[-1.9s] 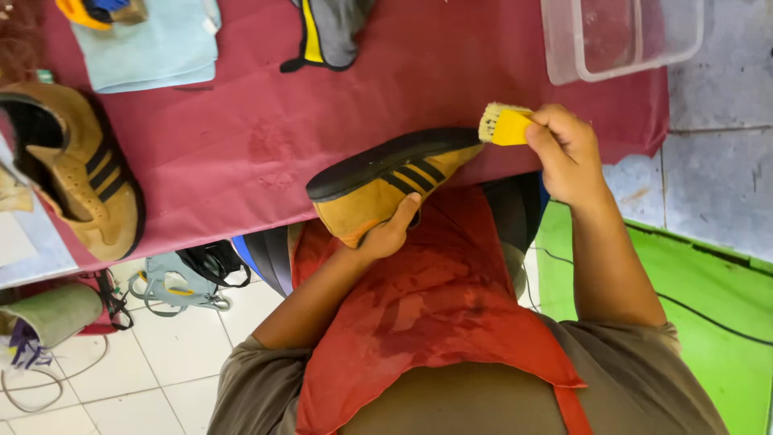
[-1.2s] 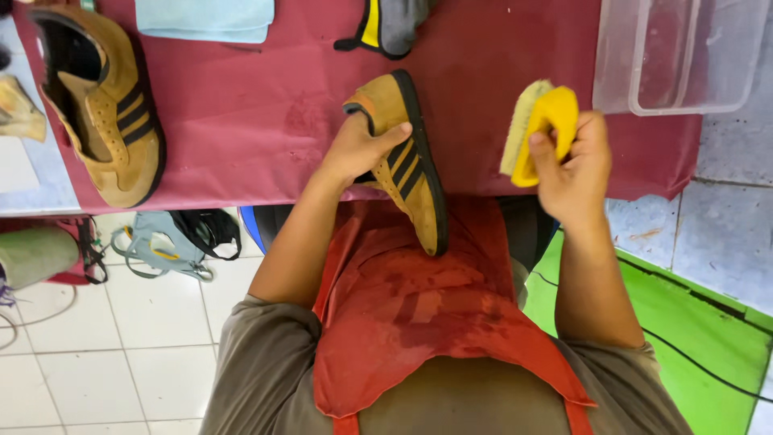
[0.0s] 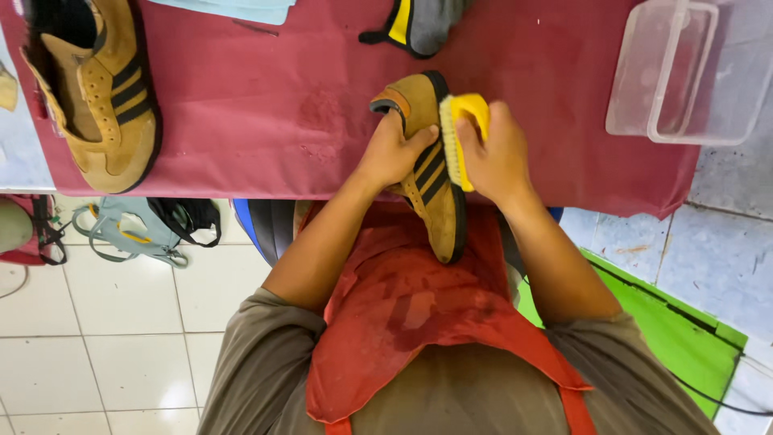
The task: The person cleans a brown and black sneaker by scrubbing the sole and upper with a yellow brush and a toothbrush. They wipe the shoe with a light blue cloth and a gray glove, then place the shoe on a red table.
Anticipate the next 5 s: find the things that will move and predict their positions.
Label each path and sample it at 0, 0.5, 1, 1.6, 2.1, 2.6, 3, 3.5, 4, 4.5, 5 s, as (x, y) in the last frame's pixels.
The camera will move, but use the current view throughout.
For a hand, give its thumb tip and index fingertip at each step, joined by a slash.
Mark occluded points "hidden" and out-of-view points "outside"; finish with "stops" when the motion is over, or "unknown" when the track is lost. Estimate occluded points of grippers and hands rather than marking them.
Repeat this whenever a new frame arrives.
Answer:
brown sneaker with black stripes: (425, 166) (429, 166) (428, 163) (428, 168) (428, 164) (428, 164) (431, 168) (430, 164) (432, 161) (432, 162) (396, 173)
yellow scrub brush: (463, 138) (462, 113) (456, 86) (464, 145) (460, 114) (452, 83) (450, 75) (455, 85) (465, 119) (468, 158) (530, 218)
left hand: (437, 133)/(433, 111) (441, 132)/(437, 110) (439, 132)/(434, 106) (442, 129)/(436, 126) (439, 134)/(439, 115) (439, 134)/(438, 111) (442, 136)/(441, 126) (440, 133)/(439, 114) (441, 132)/(443, 115) (439, 132)/(439, 122) (388, 155)/(367, 137)
right hand: (465, 126)/(483, 133) (466, 97)/(481, 104) (461, 67)/(478, 80) (467, 134)/(487, 139) (464, 101)/(481, 103) (455, 61)/(474, 74) (455, 49)/(467, 55) (463, 64)/(473, 67) (469, 103)/(485, 111) (473, 145)/(490, 153) (532, 229)/(546, 233)

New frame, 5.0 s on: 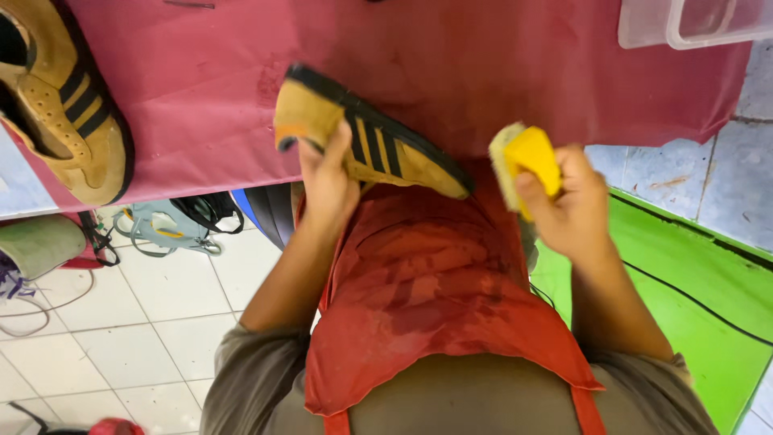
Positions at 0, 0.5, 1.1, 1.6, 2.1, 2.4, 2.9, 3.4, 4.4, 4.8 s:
brown sneaker with black stripes: (366, 140) (410, 169) (423, 148) (409, 158) (426, 185) (419, 203) (426, 221) (413, 218) (440, 223) (439, 228)
yellow scrub brush: (525, 167) (559, 107) (543, 75) (532, 68) (515, 67) (515, 59) outside (677, 11) (535, 155) (555, 144)
left hand: (351, 123)/(328, 105) (402, 178)/(415, 160) (486, 213)/(487, 177) (476, 195)/(440, 161) (447, 170)/(445, 135) (439, 196)/(449, 153) (432, 221)/(447, 172) (414, 238)/(416, 153) (451, 242)/(452, 153) (451, 249)/(457, 162)
right hand: (527, 180)/(545, 182) (551, 142)/(536, 134) (562, 96)/(536, 107) (547, 94)/(522, 104) (533, 91)/(521, 90) (545, 88)/(529, 89) outside outside (500, 197)/(550, 211) (502, 209)/(559, 200)

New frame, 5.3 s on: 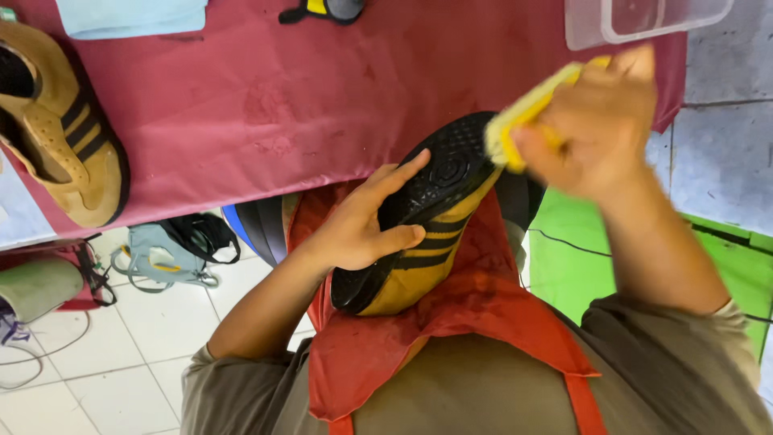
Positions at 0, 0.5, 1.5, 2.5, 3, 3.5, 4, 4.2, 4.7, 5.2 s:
yellow scrub brush: (535, 111) (548, 113) (482, 171) (499, 179) (519, 179) (545, 136) (579, 111) (540, 147) (534, 158) (510, 184)
left hand: (425, 236)/(426, 158) (422, 241)/(428, 164) (385, 192)/(417, 165) (412, 248)/(420, 174) (412, 251)/(423, 174) (410, 253)/(419, 175) stops
right hand: (499, 169)/(521, 174) (511, 160)/(556, 169) (456, 214)/(504, 225) (497, 219)/(538, 218) (494, 233)/(544, 235) (471, 225)/(567, 135) (516, 179)/(571, 181) (503, 197)/(559, 202) (502, 204)/(563, 186) (467, 221)/(536, 190)

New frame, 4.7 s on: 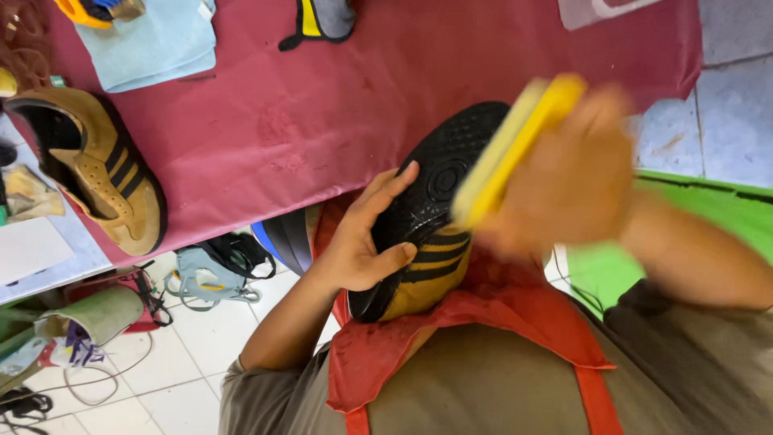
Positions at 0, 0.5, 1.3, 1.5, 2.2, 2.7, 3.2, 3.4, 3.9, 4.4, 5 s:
brown sneaker with black stripes: (426, 215) (426, 217) (420, 216) (420, 213) (419, 210) (383, 214) (298, 238) (282, 254) (248, 291) (258, 277) (373, 274)
yellow scrub brush: (516, 151) (503, 180) (495, 181) (507, 156) (512, 104) (465, 47) (449, 12) (436, 19) stops
light blue cloth: (151, 45) (151, 45) (151, 45) (151, 45) (151, 45) (151, 45) (151, 45) (151, 45) (211, 57) (270, 68) (347, 157)
left hand: (416, 254)/(414, 177) (413, 256)/(414, 180) (410, 255)/(410, 178) (412, 254)/(411, 174) (405, 251)/(400, 175) (362, 261)/(353, 191) (283, 280)/(270, 213) (270, 288)/(260, 227) (238, 327)/(230, 269) (247, 314)/(235, 248) (375, 259)/(349, 197)
right hand: (498, 199)/(558, 174) (472, 219)/(537, 180) (471, 217)/(533, 212) (477, 227)/(535, 233) (485, 177)/(534, 181) (466, 29)/(507, 61) (368, 52)/(393, 47) (212, 50)/(218, 42) unknown

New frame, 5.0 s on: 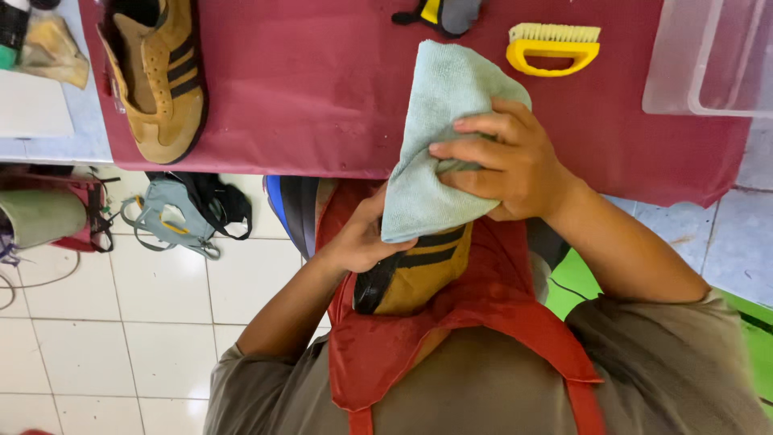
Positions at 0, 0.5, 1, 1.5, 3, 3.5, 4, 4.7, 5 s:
brown sneaker with black stripes: (417, 260) (441, 246) (442, 233) (465, 222) (463, 215) (467, 219) (446, 196) (421, 52) (380, 62)
light blue cloth: (444, 139) (475, 187) (483, 166) (617, 132) (662, 139) (580, 106) (603, 83) (447, 127) (490, 167)
left hand: (423, 246)/(420, 179) (436, 249)/(439, 175) (431, 245)/(436, 176) (442, 257)/(448, 179) (453, 241)/(455, 169) (455, 246)/(459, 173) (425, 197)/(435, 154) (377, 84)/(401, 108) (347, 85)/(352, 65)
right hand: (461, 204)/(446, 187) (493, 229)/(489, 202) (505, 202)/(499, 179) (643, 125)/(670, 81) (612, 158)/(639, 124) (582, 155)/(610, 152) (620, 94)/(640, 54) (453, 150)/(453, 154) (486, 179)/(501, 170)

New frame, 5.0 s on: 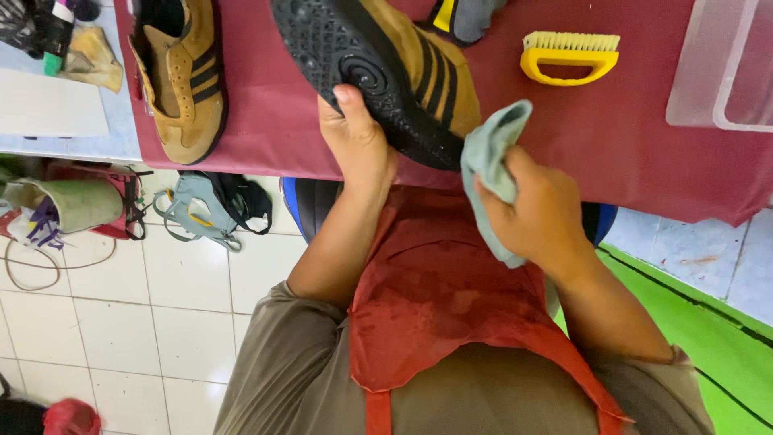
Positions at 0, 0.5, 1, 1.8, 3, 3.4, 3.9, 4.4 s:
brown sneaker with black stripes: (380, 70) (383, 63) (374, 65) (301, 83) (465, 216) stops
yellow scrub brush: (569, 58) (569, 58) (569, 58) (569, 58) hidden hidden hidden (609, 176)
light blue cloth: (493, 175) (463, 139) (471, 125) (492, 119) (388, 159) stops
left hand: (346, 94)/(354, 73) (340, 86)/(359, 84) (329, 85)/(346, 74) (197, 92)/(241, 36) (439, 188)/(432, 177) (441, 194)/(432, 181) (434, 219)/(437, 183) (440, 252)/(446, 196)
right hand: (487, 188)/(503, 179) (477, 157)/(474, 167) (481, 159)/(497, 175) (478, 144)/(489, 132) (470, 287)/(476, 287) (469, 294)/(476, 291) unknown

